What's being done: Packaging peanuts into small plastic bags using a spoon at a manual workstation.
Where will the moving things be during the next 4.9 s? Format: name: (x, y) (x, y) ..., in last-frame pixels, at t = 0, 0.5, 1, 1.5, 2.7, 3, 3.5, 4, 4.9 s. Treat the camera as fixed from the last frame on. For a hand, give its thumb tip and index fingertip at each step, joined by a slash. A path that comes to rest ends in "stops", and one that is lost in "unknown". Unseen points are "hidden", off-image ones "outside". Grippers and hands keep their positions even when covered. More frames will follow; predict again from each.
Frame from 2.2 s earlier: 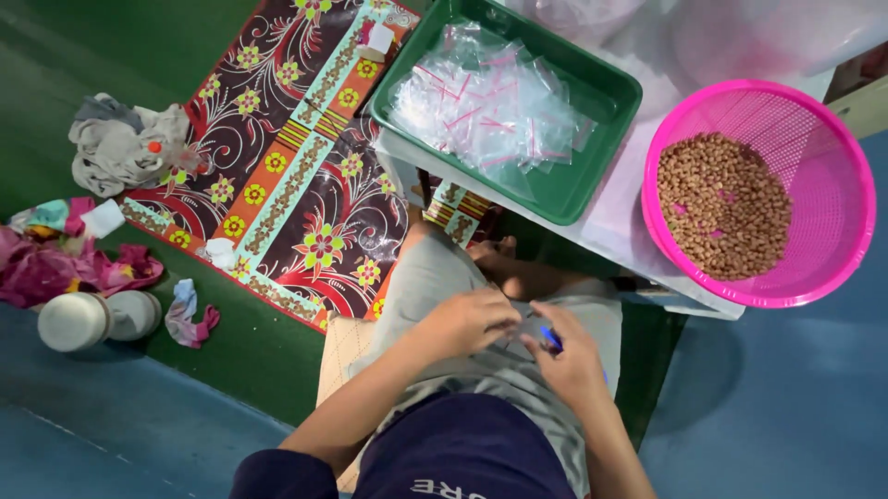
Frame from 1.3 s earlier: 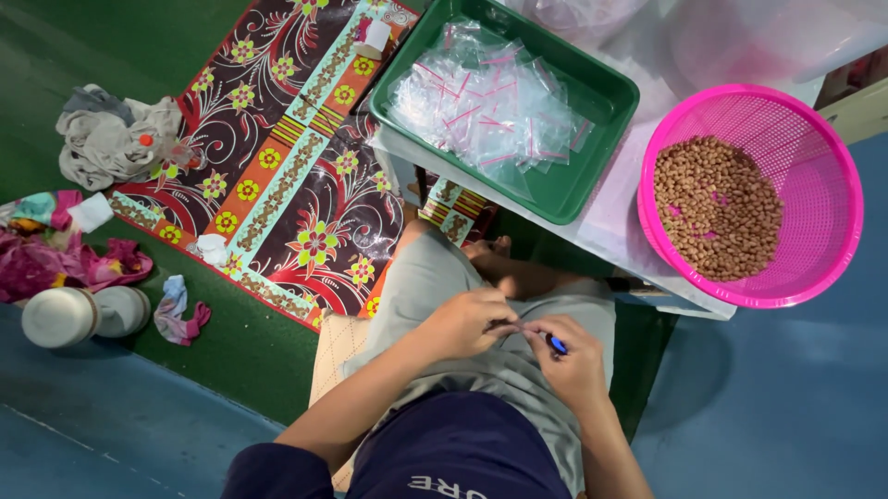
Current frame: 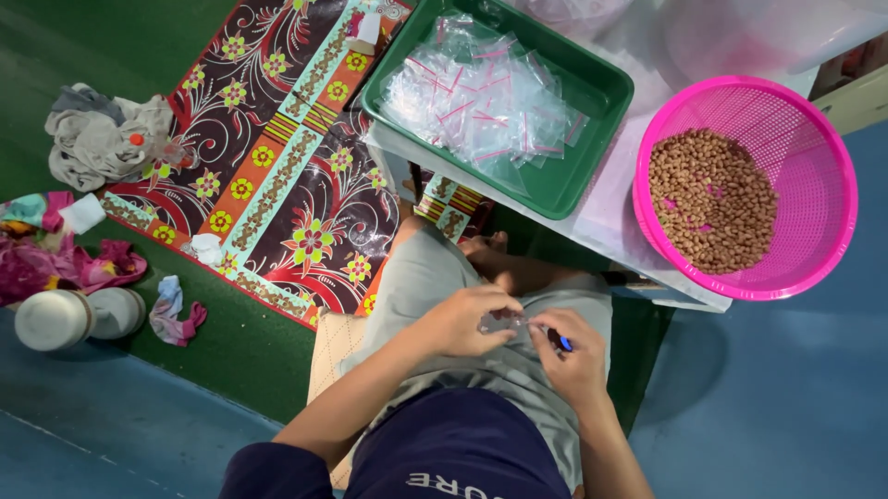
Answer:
blue plastic spoon: (563, 342) (560, 336) outside (566, 292) (539, 338) (541, 334) (562, 321) (570, 349) (563, 325)
small clear zip bag: (509, 323) (513, 322) (493, 317) (471, 309) hidden hidden hidden hidden hidden
small clear zip bag: hidden hidden hidden hidden hidden (465, 101) (485, 215) (545, 293) (520, 310)
left hand: (512, 332)/(519, 315) (510, 322)/(515, 315) (489, 329)/(499, 317) (461, 318)/(467, 303) (470, 95)/(480, 74) (468, 104)/(474, 92) (477, 220)/(484, 209) (521, 322)/(531, 304) (510, 302)/(516, 297)
right hand: (531, 322)/(530, 321) (523, 334)/(526, 328) outside (526, 306)/(530, 275) (519, 353)/(522, 338) (522, 350)/(523, 337) (532, 329)/(533, 300) (561, 306)/(553, 304) (532, 329)/(531, 327)

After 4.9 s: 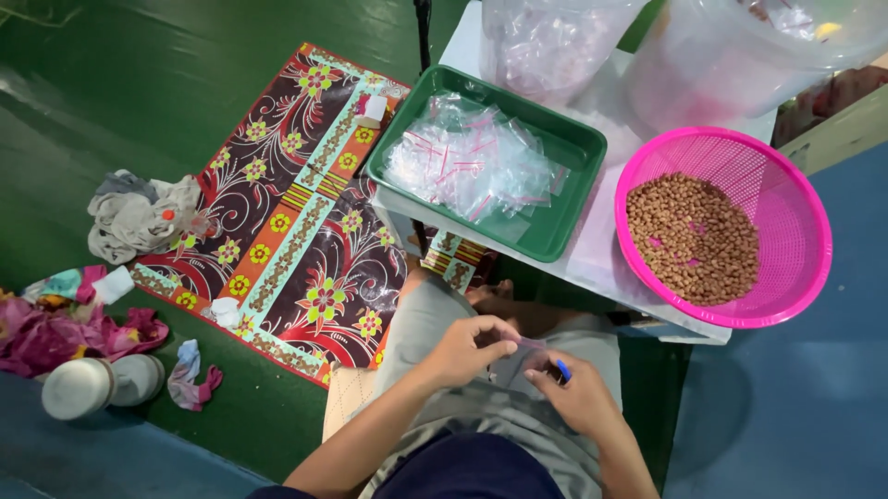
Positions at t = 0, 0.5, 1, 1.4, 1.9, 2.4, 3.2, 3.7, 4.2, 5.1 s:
blue plastic spoon: (563, 371) (579, 368) (585, 364) (601, 358) (602, 360) (567, 372) (570, 371) (563, 371) (565, 370) (575, 367)
small clear zip bag: (519, 358) (521, 360) (527, 351) (538, 361) (541, 357) (525, 365) (529, 365) (533, 351) (528, 363) (536, 371)
left hand: (509, 349)/(514, 345) (509, 345)/(514, 344) (510, 349)/(513, 342) (509, 348)/(510, 347) (509, 351)/(509, 351) (518, 371)/(516, 369) (516, 364)/(515, 362) (521, 374)/(519, 371) (511, 366)/(516, 360) (515, 375)/(523, 366)
right hand: (533, 377)/(532, 375) (548, 371)/(543, 359) (554, 368)/(550, 357) (568, 358)/(567, 348) (565, 359)/(571, 346) (527, 377)/(533, 372) (541, 371)/(540, 366) (534, 370)/(532, 364) (543, 375)/(543, 370) (555, 371)/(555, 371)

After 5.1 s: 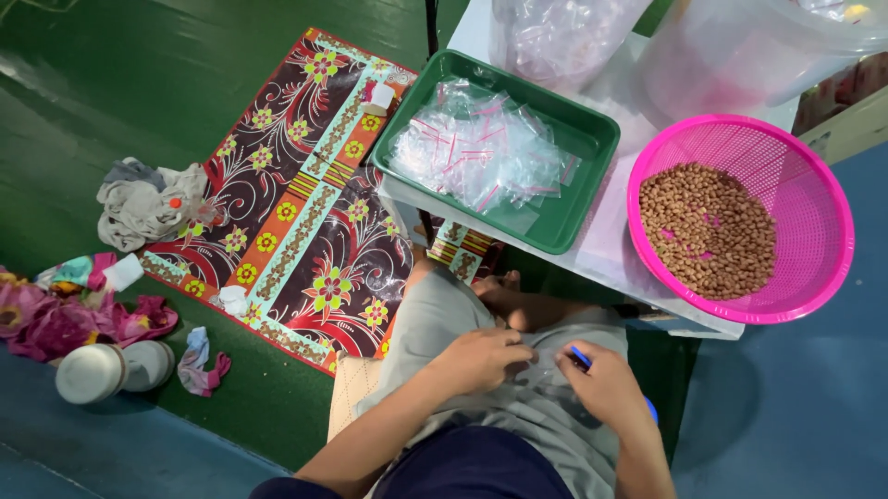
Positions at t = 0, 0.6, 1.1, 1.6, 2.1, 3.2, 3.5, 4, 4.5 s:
blue plastic spoon: (581, 359) (665, 358) (720, 316) (764, 283) (741, 280) (739, 266) stops
small clear zip bag: (541, 363) (510, 358) stops
left hand: (520, 367)/(528, 358) (503, 364)/(509, 355) (505, 363)/(507, 357) (506, 365)/(505, 360) (503, 363)/(504, 360) (506, 364)/(508, 359) (501, 366)/(504, 363) stops
right hand: (561, 363)/(561, 363) (822, 394)/(719, 346) (834, 389)/(771, 336) (795, 338)/(789, 301) (766, 318)/(763, 297) (773, 302)/(763, 282) (777, 307)/(770, 285) stops

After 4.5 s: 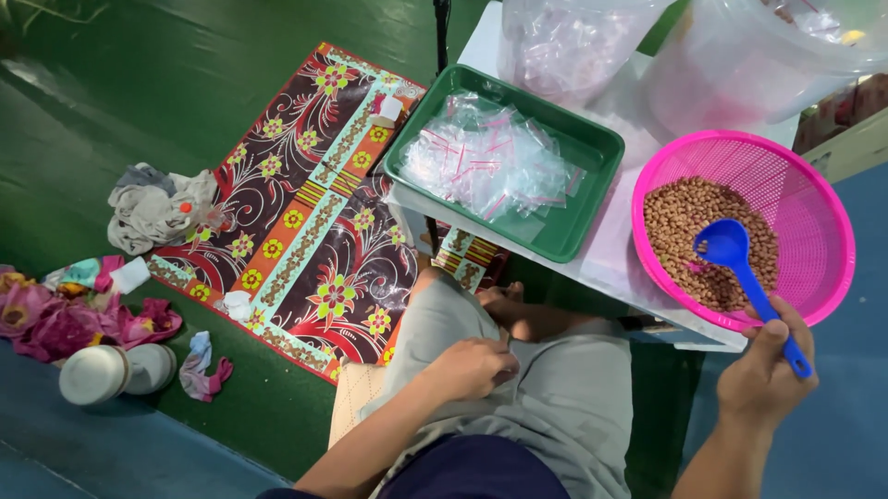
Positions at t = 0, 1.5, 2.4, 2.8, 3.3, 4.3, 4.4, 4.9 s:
blue plastic spoon: (746, 283) (731, 286) (734, 289) (731, 289) (726, 287) (727, 285) (726, 285) (718, 277)
right hand: (780, 319)/(775, 300) (767, 320)/(761, 303) (770, 324)/(765, 306) (767, 323)/(763, 307) (769, 319)/(757, 303) (750, 327)/(748, 310) (747, 324)/(746, 309) (746, 310)/(733, 293)

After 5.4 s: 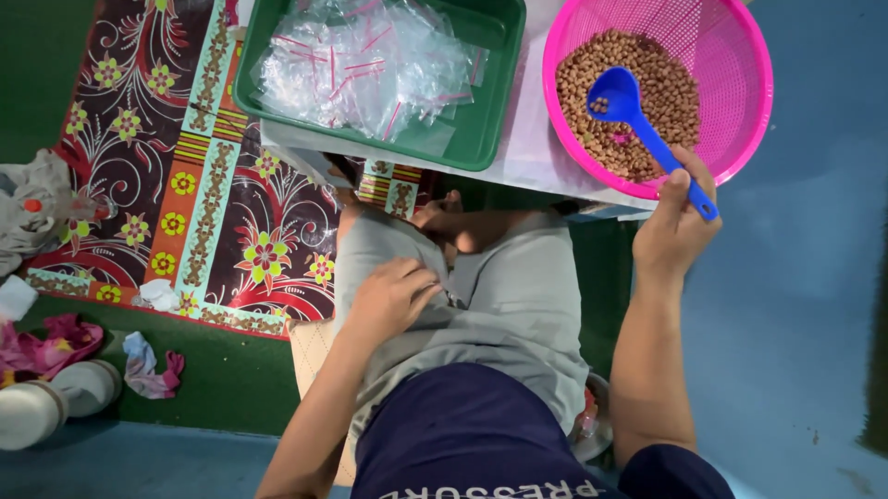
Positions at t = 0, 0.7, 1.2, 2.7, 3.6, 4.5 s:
blue plastic spoon: (647, 133) (653, 143) (489, 241) (501, 279) (501, 282) (783, 149)
small clear zip bag: (438, 287) (435, 266) (414, 235) (456, 284) (456, 284) (444, 287)
left hand: (440, 286)/(433, 286) (431, 277)/(429, 269) (422, 241)/(401, 228) (449, 296)/(451, 269) (449, 294)/(451, 284) (442, 299)/(449, 283)
right hand: (683, 164)/(671, 145) (704, 185)/(690, 163) (540, 292)/(530, 261) (472, 288)/(470, 281) (472, 291)/(473, 286) outside

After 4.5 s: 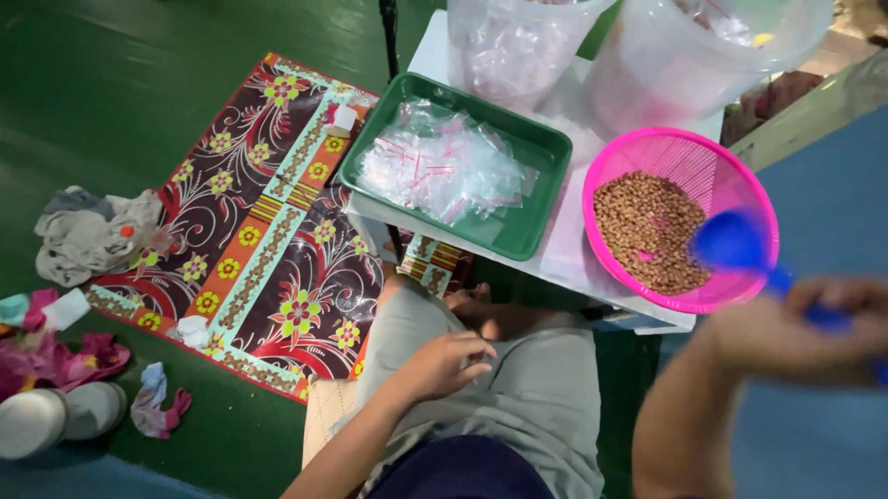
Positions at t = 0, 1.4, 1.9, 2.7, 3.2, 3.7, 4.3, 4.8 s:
blue plastic spoon: (777, 279) (555, 389) (556, 382) (571, 357) (573, 370) (548, 356) stops
small clear zip bag: hidden hidden (414, 181) (521, 354) (514, 344) (503, 328) (512, 350) (515, 358)
left hand: (482, 371)/(491, 357) (428, 157)/(424, 144) (426, 185)/(423, 173) (499, 350)/(503, 349) (496, 347)/(496, 343) (504, 364)/(499, 360) (499, 360)/(499, 354) (491, 374)/(515, 365)
right hand: outside/(856, 309) (533, 405)/(544, 387) (530, 393)/(535, 383) (544, 364)/(539, 354) (535, 371)/(536, 365) (512, 366)/(517, 362) (521, 366)/(524, 369) (530, 372)/(534, 374)

